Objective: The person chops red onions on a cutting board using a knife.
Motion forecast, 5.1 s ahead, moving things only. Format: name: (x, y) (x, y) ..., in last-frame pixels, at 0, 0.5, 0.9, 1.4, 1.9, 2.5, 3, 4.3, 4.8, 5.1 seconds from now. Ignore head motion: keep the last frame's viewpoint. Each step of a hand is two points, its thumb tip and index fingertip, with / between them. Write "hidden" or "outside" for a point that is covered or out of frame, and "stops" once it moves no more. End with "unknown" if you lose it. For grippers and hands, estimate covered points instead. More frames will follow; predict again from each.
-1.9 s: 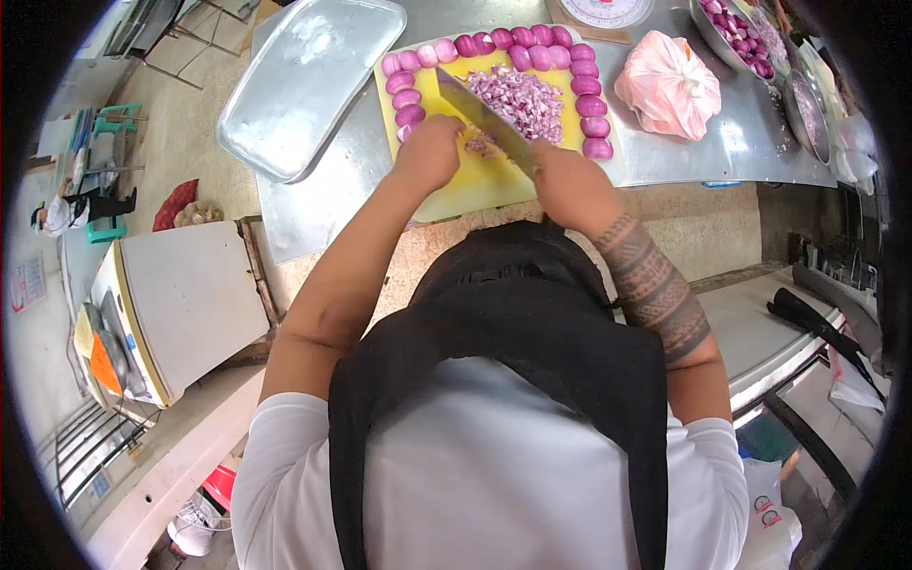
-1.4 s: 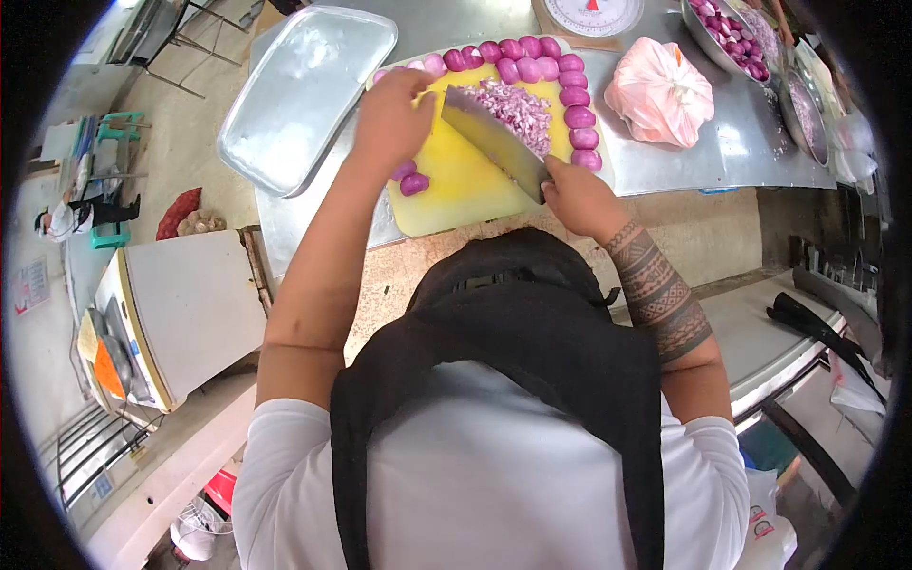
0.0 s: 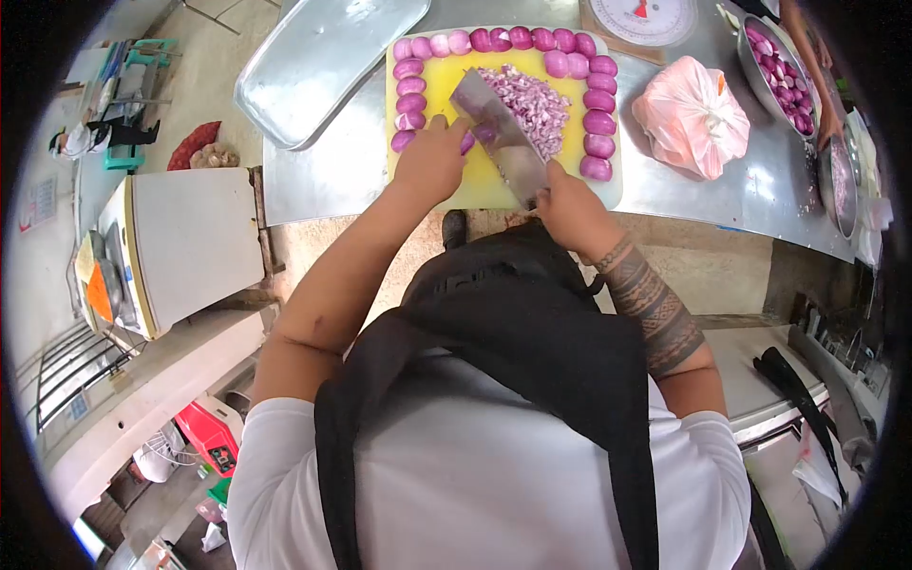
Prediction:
large kitchen knife: (503, 138) (507, 144) (503, 150) (494, 141) (486, 140) (495, 138) (482, 138) (470, 138) (459, 133) (453, 126)
left hand: (463, 158)/(462, 129) (466, 144)/(466, 131) (462, 140)/(468, 119) (459, 140)/(465, 123) (459, 142)/(462, 125) (466, 145)/(468, 126) (464, 144)/(459, 135) (459, 150)/(456, 147) (454, 148)/(450, 145) (448, 145)/(447, 146)
right hand: (542, 193)/(550, 181) (546, 201)/(555, 191) (544, 205)/(554, 195) (529, 198)/(541, 187) (526, 200)/(536, 185) (536, 203)/(543, 194) (524, 206)/(533, 197) (510, 201)/(515, 194) (494, 197)/(500, 189) (487, 190)/(493, 182)

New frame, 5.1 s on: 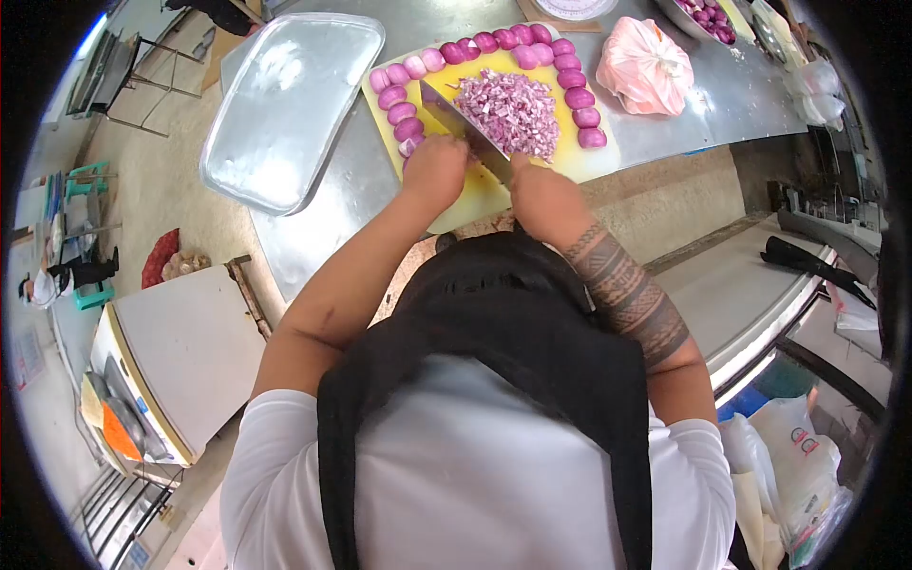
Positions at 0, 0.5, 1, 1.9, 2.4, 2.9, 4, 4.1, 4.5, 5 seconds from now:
large kitchen knife: (469, 134) (497, 161) (515, 140) (509, 124) (501, 121) (503, 119) (488, 126) (489, 122) (490, 118) (485, 114)
pale pink onion half: (524, 57) (524, 57) (533, 58) (482, 146) (493, 144) (488, 146) (479, 148) stops
left hand: (461, 157)/(458, 158) (400, 84)/(402, 70) (524, 67)/(538, 55) (487, 160)/(477, 134) (484, 148)/(489, 131) (475, 148)/(483, 130) (480, 158)/(474, 138) (481, 155)/(475, 136) (485, 152)/(478, 137) (481, 153)/(476, 145)
right hand: (523, 183)/(522, 175) (551, 211)/(555, 201) (572, 182)/(568, 171) (562, 172)/(561, 154) (539, 168)/(536, 150) (546, 169)/(546, 156) (530, 182)/(533, 171) (524, 174)/(529, 165) (541, 171)/(538, 162) (534, 170)/(533, 161)

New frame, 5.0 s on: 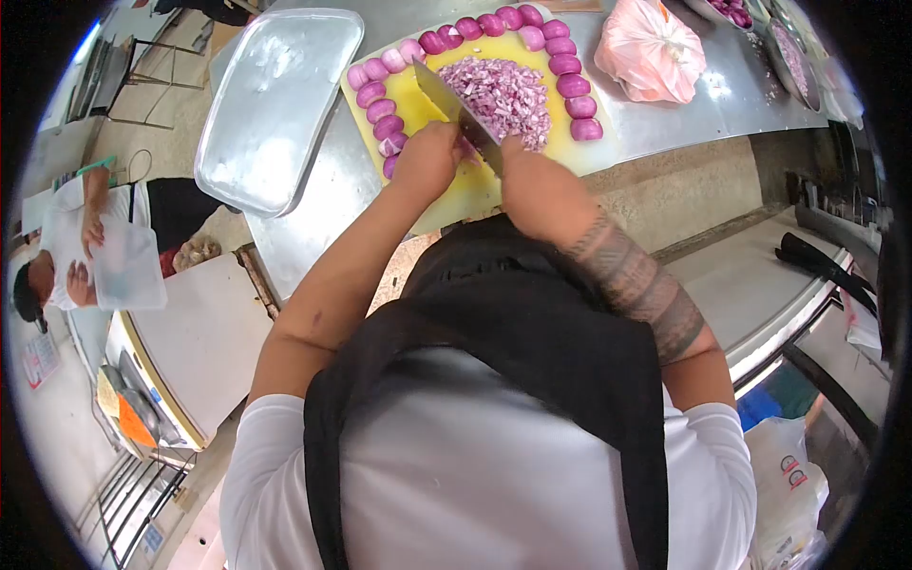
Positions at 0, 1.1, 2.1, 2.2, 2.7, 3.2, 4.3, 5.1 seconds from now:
large kitchen knife: (459, 113) (451, 111) (468, 155) (490, 129) (515, 143) (523, 140) (500, 128) (490, 132)
pale pink onion half: (532, 37) (532, 37) (532, 37) (532, 37) (535, 41) (534, 42) (470, 159) (470, 159)
left hand: (463, 150)/(459, 141) (461, 159)/(458, 156) (382, 65)/(385, 54) (431, 45)/(433, 34) (515, 42)/(541, 35) (540, 50)/(529, 31) (409, 143)/(407, 118) (383, 155)/(376, 130)
right hand: (513, 172)/(514, 160) (493, 172)/(499, 158) (532, 201)/(537, 189) (542, 173)/(546, 162) (581, 196)/(584, 184) (571, 178)/(575, 166) (558, 179)/(562, 167) (550, 189)/(557, 181)

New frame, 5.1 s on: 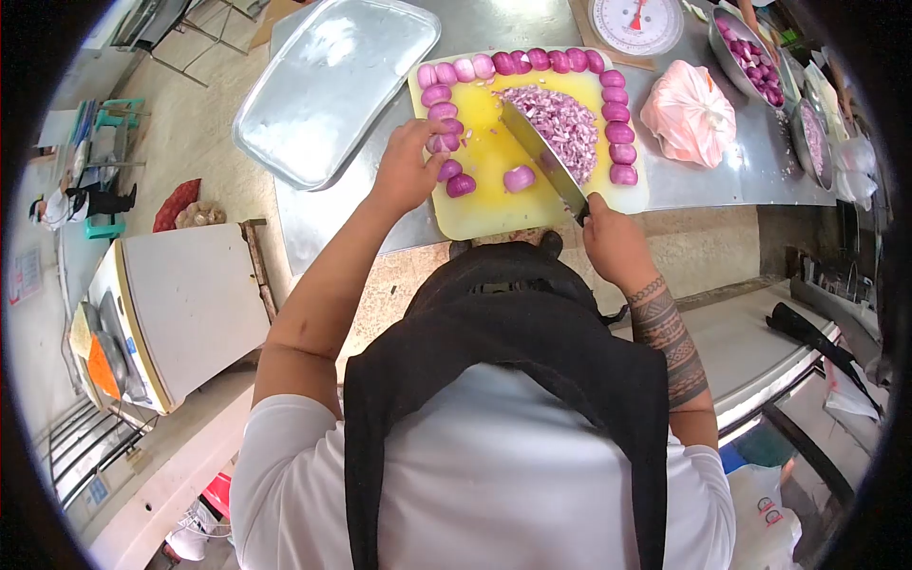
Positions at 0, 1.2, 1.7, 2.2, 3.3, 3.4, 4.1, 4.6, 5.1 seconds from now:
large kitchen knife: (544, 158) (546, 158) (537, 139) (534, 139) (543, 138) (542, 140) (518, 128) (527, 134) (518, 136)
left hand: (442, 154)/(443, 129) (528, 186)/(528, 162) (516, 179)/(526, 162) (515, 183)/(521, 164) (522, 182)/(521, 165) (522, 183)/(522, 167) (524, 180)/(520, 169) (517, 189)/(520, 181) (512, 189)/(511, 186)
right hand: (588, 221)/(595, 215) (585, 232)/(590, 217) (567, 211)/(573, 194) (559, 203)/(568, 190) (575, 201)/(582, 195) (578, 202)/(586, 196) (553, 197)/(562, 189) (555, 204)/(564, 195) (545, 212)/(553, 205)

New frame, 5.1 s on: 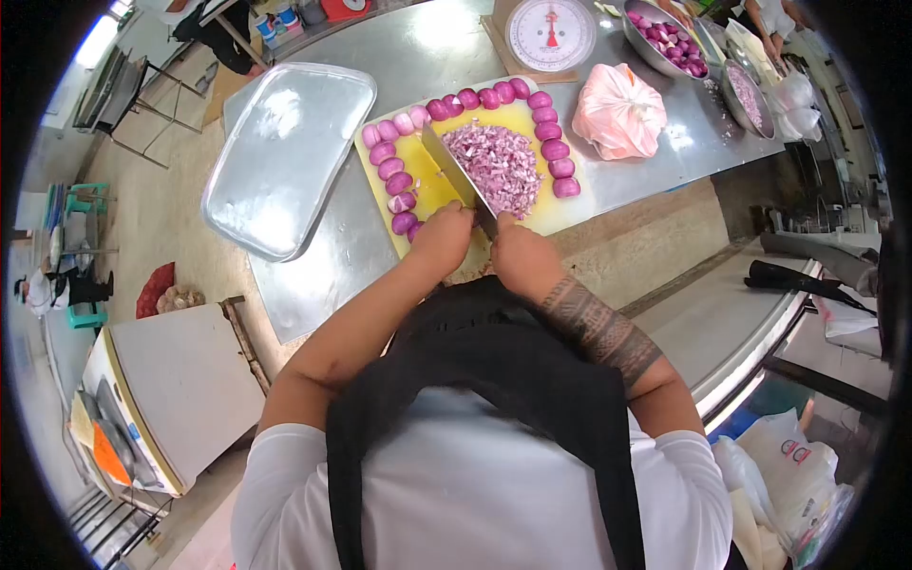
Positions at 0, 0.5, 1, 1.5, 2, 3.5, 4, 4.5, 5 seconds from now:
large kitchen knife: (460, 177) (452, 181) (454, 181) (495, 217) (486, 175) (466, 167) (473, 168) (466, 170) (464, 173)
dark purple onion half: (420, 231) (420, 231) (420, 231) (420, 231) (452, 228) (481, 214) stops
left hand: (465, 226)/(464, 224) (463, 225)/(458, 223) (461, 229)/(454, 227) (396, 246)/(392, 221) (453, 238)/(446, 222) (481, 224)/(472, 209) (485, 216)/(478, 206) (481, 216)/(475, 209) (474, 226)/(472, 210)
right hand: (498, 240)/(505, 233) (493, 245)/(500, 233) (493, 243)/(500, 229) (570, 246)/(575, 236) (541, 207)/(544, 198) (512, 213)/(517, 201) (525, 210)/(530, 199) (518, 216)/(521, 203) (514, 225)/(517, 208)

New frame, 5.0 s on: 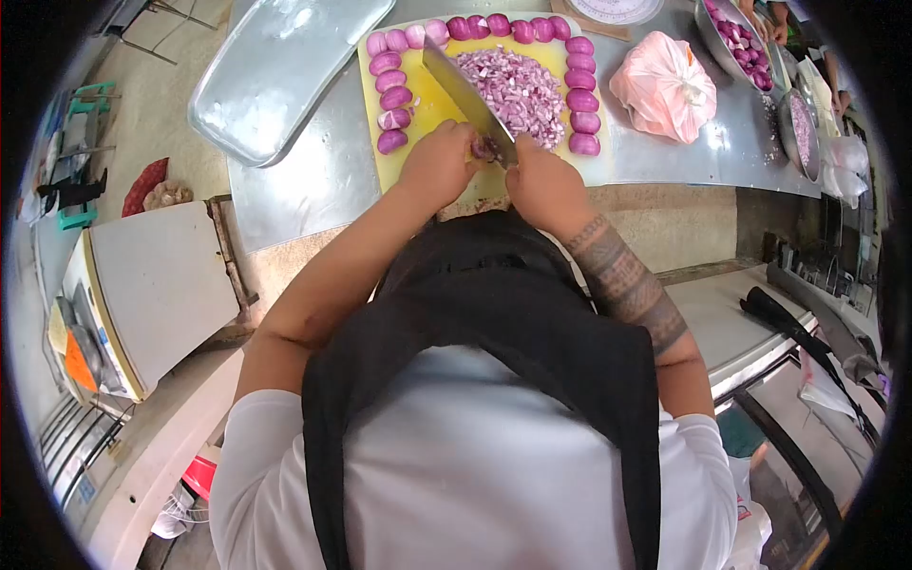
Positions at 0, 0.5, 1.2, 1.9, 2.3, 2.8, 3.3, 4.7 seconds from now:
dark purple onion half: (392, 140) (392, 140) (392, 140) (400, 136) (416, 152) (462, 151) stops
left hand: (469, 161)/(471, 142) (472, 161)/(475, 152) (478, 160)/(477, 152) (399, 152)/(405, 126) (419, 164)/(421, 146) (456, 157)/(457, 150) stops
right hand: (514, 170)/(523, 152) (511, 195)/(520, 175) (504, 197)/(516, 178) (511, 194)/(517, 182) (510, 195)/(511, 185) (505, 188)/(509, 174) (497, 184)/(499, 184) (488, 184)/(497, 182)

